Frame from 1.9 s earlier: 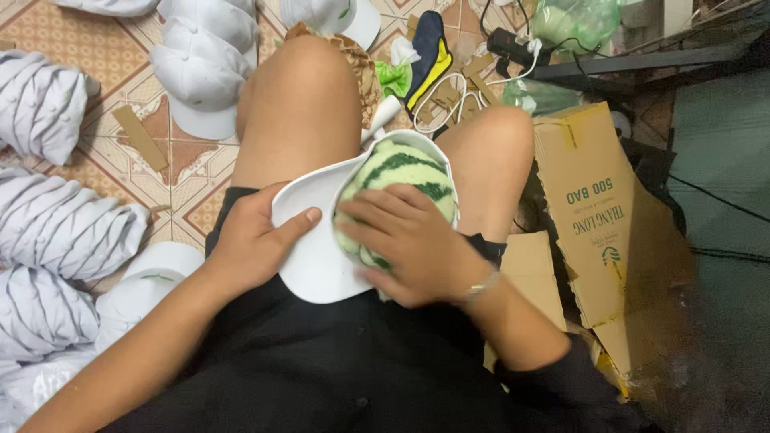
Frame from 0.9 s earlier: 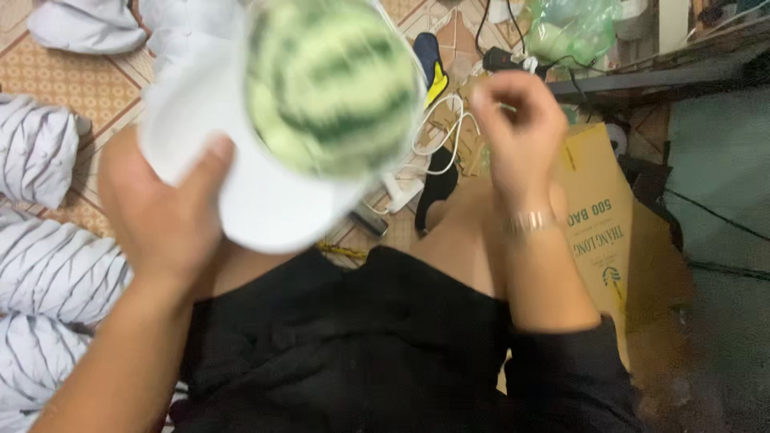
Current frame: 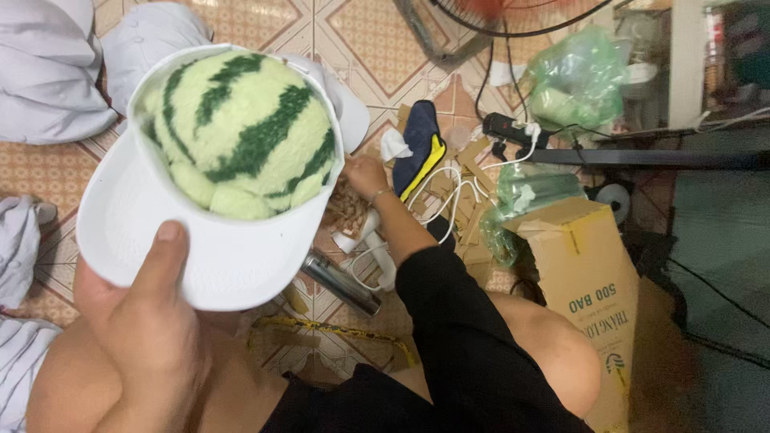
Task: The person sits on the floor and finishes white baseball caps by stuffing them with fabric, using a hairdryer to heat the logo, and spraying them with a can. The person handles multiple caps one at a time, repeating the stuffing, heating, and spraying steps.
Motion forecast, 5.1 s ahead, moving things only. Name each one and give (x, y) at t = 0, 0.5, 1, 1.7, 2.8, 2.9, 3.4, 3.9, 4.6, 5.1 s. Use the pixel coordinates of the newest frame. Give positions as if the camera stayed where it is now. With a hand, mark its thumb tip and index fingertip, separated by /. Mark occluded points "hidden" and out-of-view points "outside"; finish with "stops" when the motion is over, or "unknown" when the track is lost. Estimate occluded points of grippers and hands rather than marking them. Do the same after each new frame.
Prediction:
white baseball cap with green sprout logo: (211, 192) (283, 336) outside outside outside outside outside outside outside outside
watermelon-striped plush fabric: (238, 132) (353, 284) hidden hidden hidden hidden hidden hidden hidden hidden
bundle of giraffe-print and lime green cloth: (349, 204) (545, 321) outside outside (417, 417) (418, 413) outside (433, 397) outside outside
left hand: (176, 229)/(138, 192) (241, 356)/(230, 306) outside outside outside outside outside outside outside outside
right hand: (338, 161)/(343, 168) (698, 333)/(620, 255) outside outside outside outside outside outside (406, 415)/(389, 371) outside

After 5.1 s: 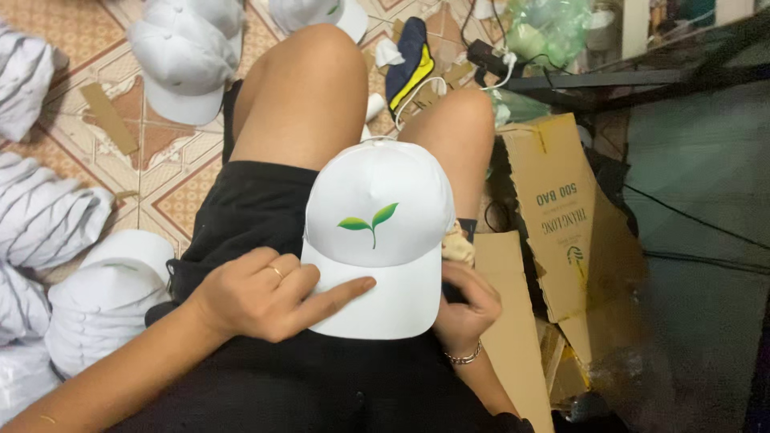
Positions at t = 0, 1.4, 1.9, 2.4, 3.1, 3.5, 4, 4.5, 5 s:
white baseball cap with green sprout logo: (375, 238) outside outside outside outside outside outside outside outside
bundle of giraffe-print and lime green cloth: (457, 247) hidden hidden outside (451, 15) (446, 27) (451, 46) (433, 66) (433, 62)
white handheld dryer: (375, 107) (375, 107) (369, 121) (521, 38) outside outside outside (566, 29) outside
left hand: (317, 280)/(371, 270) outside outside outside outside outside outside outside outside
right hand: (417, 279)/(437, 259) (394, 109)/(397, 104) (361, 156)/(370, 146) (456, 68)/(462, 62) (552, 64)/(543, 52) (548, 59)/(540, 54) (521, 67)/(521, 56) (514, 72)/(519, 51) (533, 72)/(545, 49)

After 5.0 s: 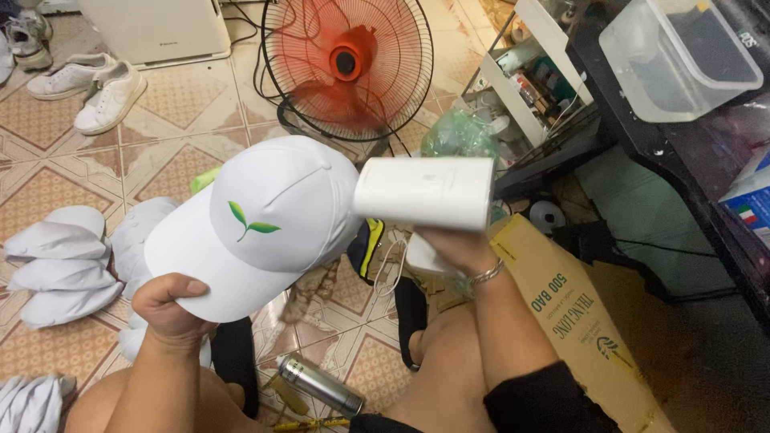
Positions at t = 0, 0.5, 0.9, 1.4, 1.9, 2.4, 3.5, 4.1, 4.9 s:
white baseball cap with green sprout logo: (262, 225) (251, 258) (233, 254) (244, 256) (292, 243) (292, 242) (282, 245) (283, 233) (278, 235)
bundle of giraffe-print and lime green cloth: (313, 286) (237, 182) (228, 174) (228, 183) (247, 199) (238, 203) (230, 213) (229, 193) hidden
white handheld dryer: (423, 196) (433, 239) (426, 231) (434, 224) (396, 230) (387, 223) (374, 233) (401, 210) (396, 214)
left hand: (191, 286)/(217, 228) (165, 308)/(199, 245) (145, 312)/(180, 227) (159, 313)/(195, 244) (262, 302)/(280, 270) (270, 299)/(289, 276) (263, 300)/(275, 266) (253, 301)/(275, 273) (263, 283)/(279, 257)
right hand: (411, 231)/(412, 206) (421, 247)/(420, 218) (415, 258)/(413, 226) (416, 254)/(421, 210) (390, 257)/(384, 232) (384, 250)/(378, 222) (381, 259)/(375, 230) (398, 250)/(395, 223) (384, 243)/(381, 219)

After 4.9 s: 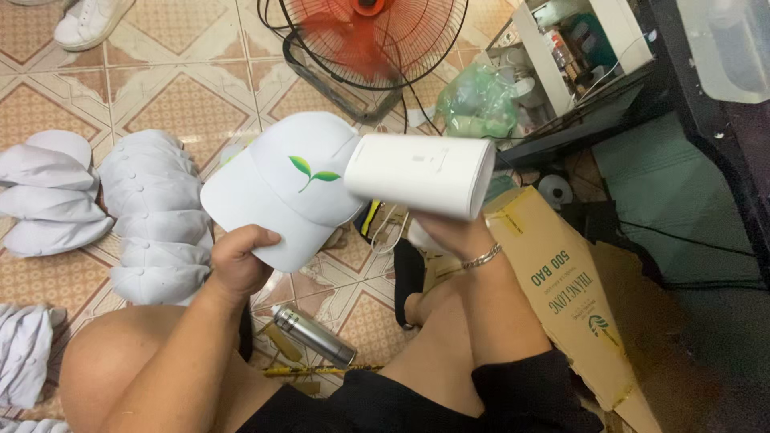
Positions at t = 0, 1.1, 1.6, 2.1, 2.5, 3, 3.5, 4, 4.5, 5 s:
white baseball cap with green sprout logo: (286, 186) (265, 159) (252, 147) (255, 146) (257, 156) (261, 149) (246, 128) (230, 132) (239, 143) (257, 144)
bundle of giraffe-print and lime green cloth: hidden (178, 179) (157, 175) (168, 182) (170, 192) (178, 184) (187, 185) (195, 197) (198, 203) (179, 174)
white handheld dryer: (420, 176) (388, 186) (369, 195) (376, 188) (372, 197) (384, 186) (355, 205) (347, 211) (361, 202) (383, 185)
left hand: (268, 237)/(286, 211) (294, 239)/(294, 200) (300, 233)/(304, 226) (315, 231)/(314, 206) (330, 238)/(323, 220) (336, 234)/(326, 210) (337, 223)/(326, 188) (337, 226)/(330, 200) (336, 227)/(328, 199) (327, 236)/(320, 208)
right hand: (400, 206)/(400, 180) (367, 215)/(371, 200) (349, 226)/(351, 232) (352, 220)/(355, 221) (352, 222)/(355, 227) (359, 225)/(362, 229) (329, 240)/(338, 261) (322, 243)/(326, 262) (335, 239)/(340, 254) (358, 221)/(365, 228)

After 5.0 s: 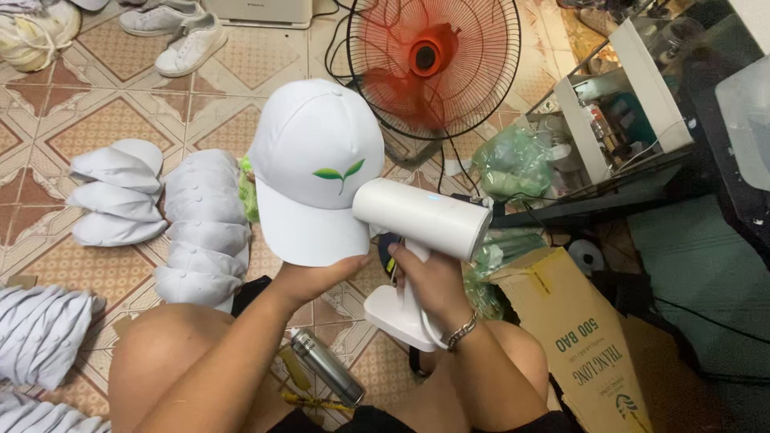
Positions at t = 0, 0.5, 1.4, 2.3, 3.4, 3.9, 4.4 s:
white baseball cap with green sprout logo: (316, 171) (316, 196) (271, 178) (258, 175) (263, 247) (274, 363) (276, 384)
bundle of giraffe-print and lime green cloth: (248, 186) (239, 191) (328, 218) (316, 207) (174, 239) (182, 346) (176, 371)
white handheld dryer: (420, 223) (418, 231) (421, 233) (369, 276) stops
metal spray can: (327, 367) (327, 367) (327, 367) (327, 367) (419, 396) (371, 387) (433, 400)
left hand: (362, 261)/(360, 234) (312, 258)/(322, 227) (257, 213)/(258, 193) (240, 212)/(238, 184) (257, 314)/(260, 267) outside/(261, 364) outside/(236, 383)
right hand: (392, 252)/(397, 260) (397, 247)/(401, 226) (404, 247)/(420, 235) (345, 275)/(364, 256) (459, 415)/(470, 320) outside outside/(437, 412)

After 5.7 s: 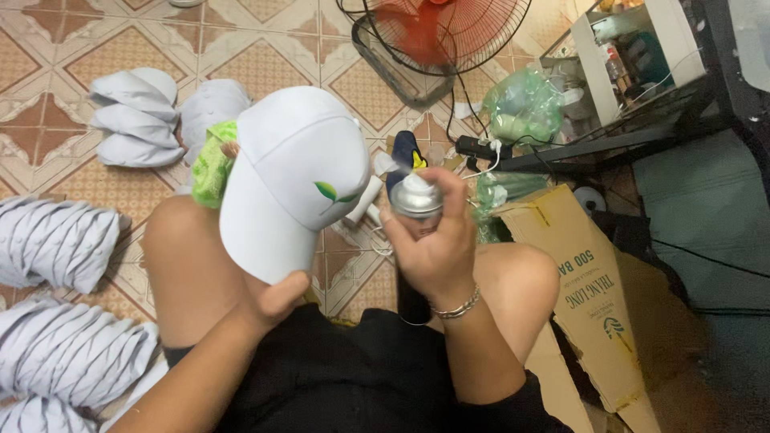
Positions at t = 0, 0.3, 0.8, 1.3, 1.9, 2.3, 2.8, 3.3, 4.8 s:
white baseball cap with green sprout logo: (292, 178) (243, 123) (261, 151) (263, 185) (285, 166) (329, 155) (329, 279) (322, 368) (312, 382)
bundle of giraffe-print and lime green cloth: (214, 162) (172, 114) hidden hidden (245, 133) (278, 125) (293, 206) hidden hidden
metal spray can: (416, 235) (338, 238) (349, 252) (335, 248) (335, 248) (335, 248) hidden hidden hidden
small brown cardboard strips: hidden hidden hidden (458, 208) (454, 204) (495, 162) (548, 200) (472, 332) (430, 336)
left hand: (303, 274)/(306, 257) (253, 185)/(260, 170) (258, 202)/(252, 185) (264, 230)/(252, 211) (276, 217)/(275, 198) (318, 183)/(323, 157) (285, 319)/(306, 272) (265, 378)/(213, 317) (419, 375)/(438, 344)
right hand: (382, 218)/(417, 180) (324, 249)/(346, 207) (343, 260)/(354, 228) (441, 218)/(451, 212) (436, 214)/(464, 203) (492, 170)/(499, 154) (545, 211)/(553, 180) (478, 355)/(473, 326) (437, 312)/(424, 298)

